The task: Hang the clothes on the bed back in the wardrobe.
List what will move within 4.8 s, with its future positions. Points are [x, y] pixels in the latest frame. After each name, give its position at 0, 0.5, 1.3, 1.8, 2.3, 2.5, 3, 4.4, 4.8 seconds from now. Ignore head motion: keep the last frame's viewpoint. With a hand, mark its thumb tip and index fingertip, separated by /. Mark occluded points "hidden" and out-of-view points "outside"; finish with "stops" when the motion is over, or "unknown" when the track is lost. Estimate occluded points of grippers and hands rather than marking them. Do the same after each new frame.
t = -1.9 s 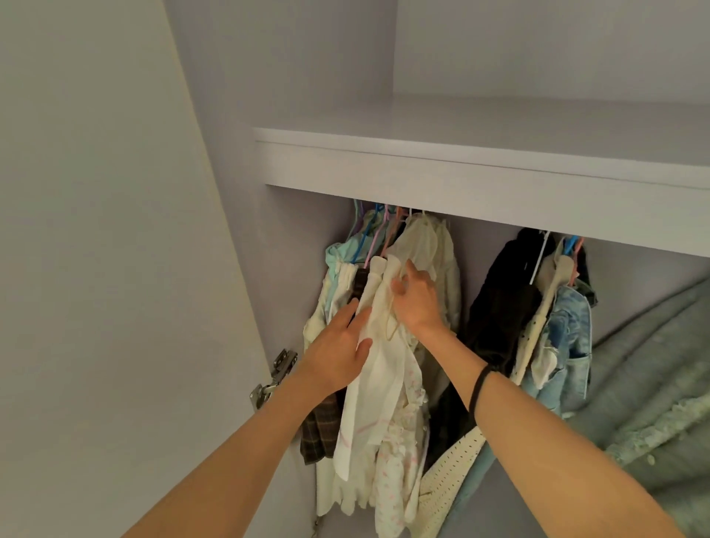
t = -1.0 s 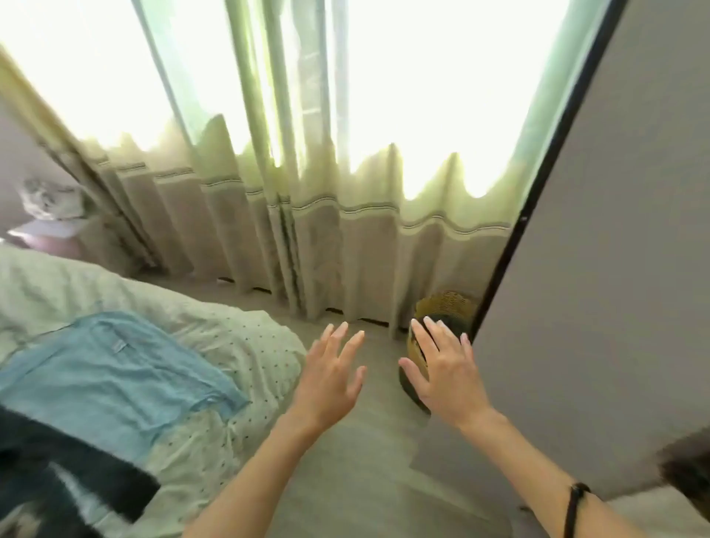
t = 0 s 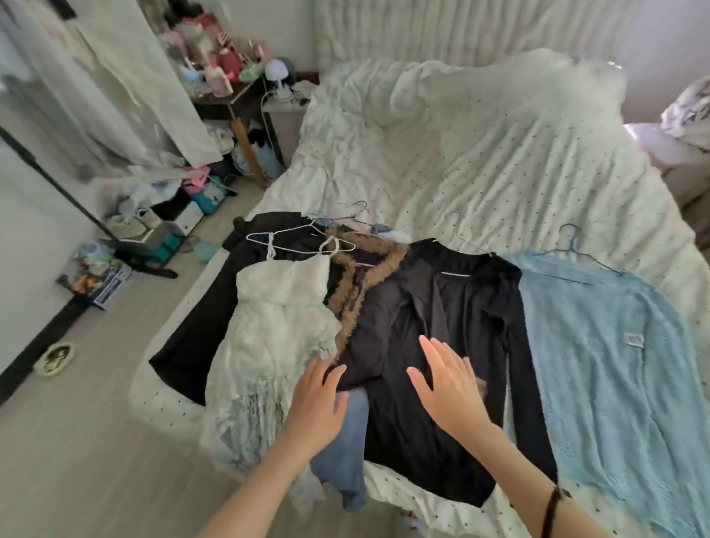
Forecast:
white lace dress on white hanger: [275, 349] [275, 349] [275, 349] [289, 316] [307, 261] [351, 268] outside hidden hidden
left hand: [343, 384]/[342, 355] [267, 323]/[266, 307] [279, 264]/[280, 256] [277, 257]/[279, 251] [324, 171]/[326, 167] [387, 159]/[391, 143] outside unknown
right hand: [411, 363]/[423, 330] [336, 287]/[344, 268] [327, 236]/[337, 235] [324, 228]/[331, 235] [406, 204]/[408, 214] [505, 224]/[505, 242] unknown

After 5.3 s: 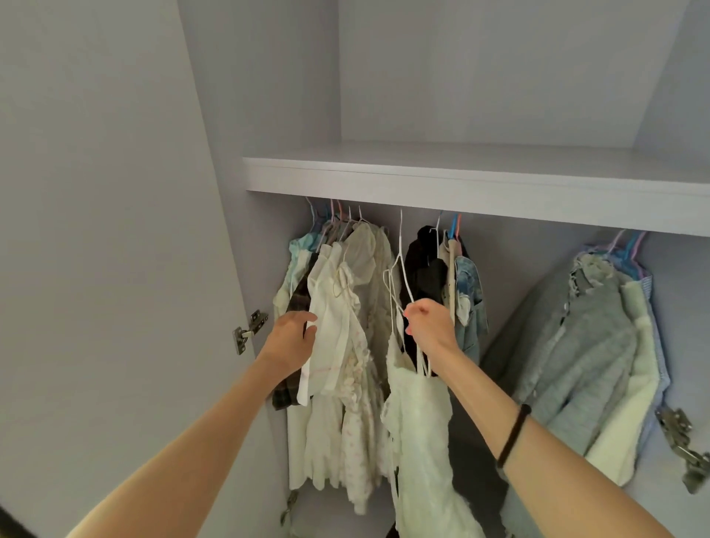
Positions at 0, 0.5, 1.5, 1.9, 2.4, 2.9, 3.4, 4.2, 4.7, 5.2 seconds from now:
white lace dress on white hanger: [424, 444] [363, 372] [357, 392] [370, 375] [370, 375] [375, 514] [372, 492] [373, 476] [368, 453] [368, 453]
left hand: [311, 324]/[314, 316] [325, 283]/[326, 266] [327, 324]/[332, 304] [323, 490]/[328, 470] outside outside outside [352, 493]/[349, 498] [332, 524]/[331, 497] outside
right hand: [411, 307]/[401, 314] [387, 258]/[378, 259] [357, 293]/[363, 285] [370, 478]/[377, 465] outside outside [381, 533]/outside [371, 502]/[373, 513] [349, 529]/[359, 509] outside

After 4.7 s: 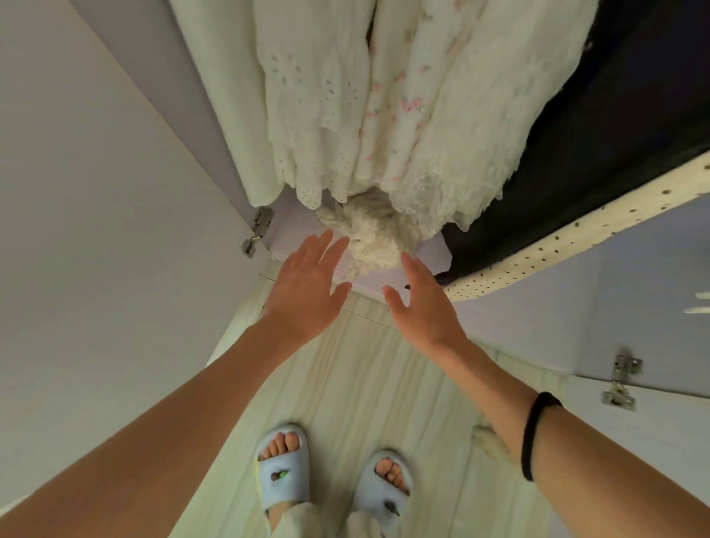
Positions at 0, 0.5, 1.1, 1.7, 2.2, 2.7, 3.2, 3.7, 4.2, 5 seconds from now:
left hand: [347, 275]/[342, 226] outside unknown
right hand: [384, 284]/[403, 248] outside/[305, 432] unknown

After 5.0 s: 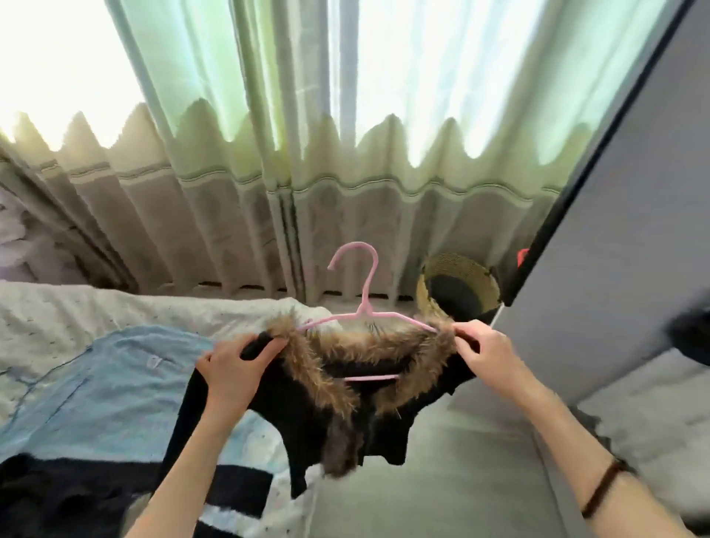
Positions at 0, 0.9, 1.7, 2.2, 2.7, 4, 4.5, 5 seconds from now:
black fur-trimmed top on pink hanger: [344, 399] outside outside outside outside hidden hidden hidden
left hand: [291, 333]/[270, 343] outside outside unknown
right hand: [454, 339]/[445, 327] outside unknown

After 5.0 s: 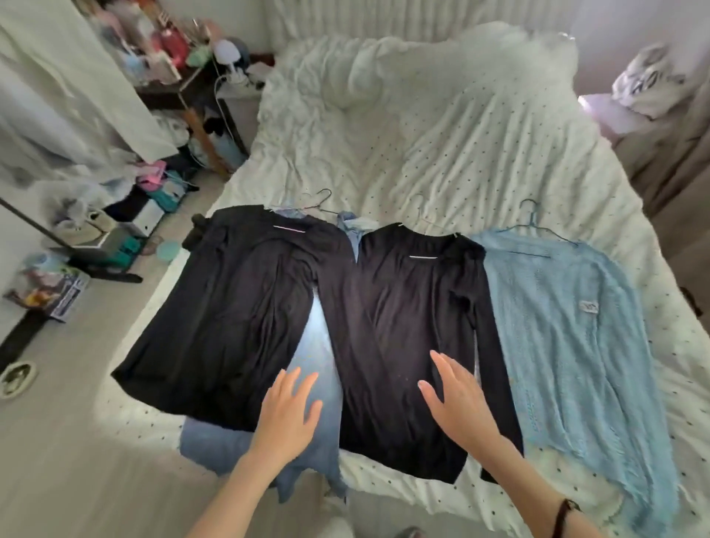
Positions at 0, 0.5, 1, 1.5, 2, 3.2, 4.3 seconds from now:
black long-sleeved top on pink hanger: [250, 311] [250, 311] [250, 311] [259, 277] [292, 268] hidden hidden
left hand: [320, 397]/[313, 369] [275, 310]/[274, 292] [272, 298]/[271, 276] [267, 286]/[269, 280] [284, 195]/[279, 176] unknown
right hand: [421, 378]/[432, 348] [348, 274]/[358, 261] [324, 232]/[335, 226] [315, 210]/[322, 218] [375, 211]/[390, 227] unknown

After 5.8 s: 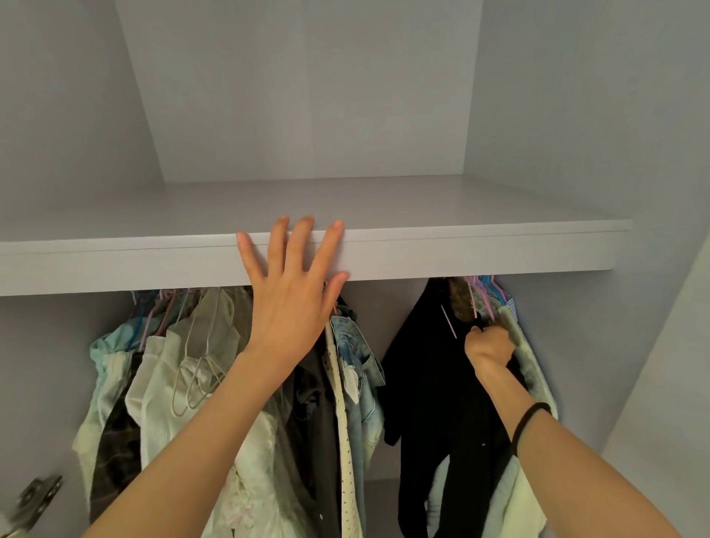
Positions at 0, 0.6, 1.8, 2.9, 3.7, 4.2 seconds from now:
black long-sleeved top on pink hanger: [444, 405] [451, 443] hidden hidden hidden hidden
left hand: [338, 265]/[328, 221] [300, 427]/[299, 364] unknown
right hand: [475, 328]/[478, 338] [442, 377]/[455, 347] unknown

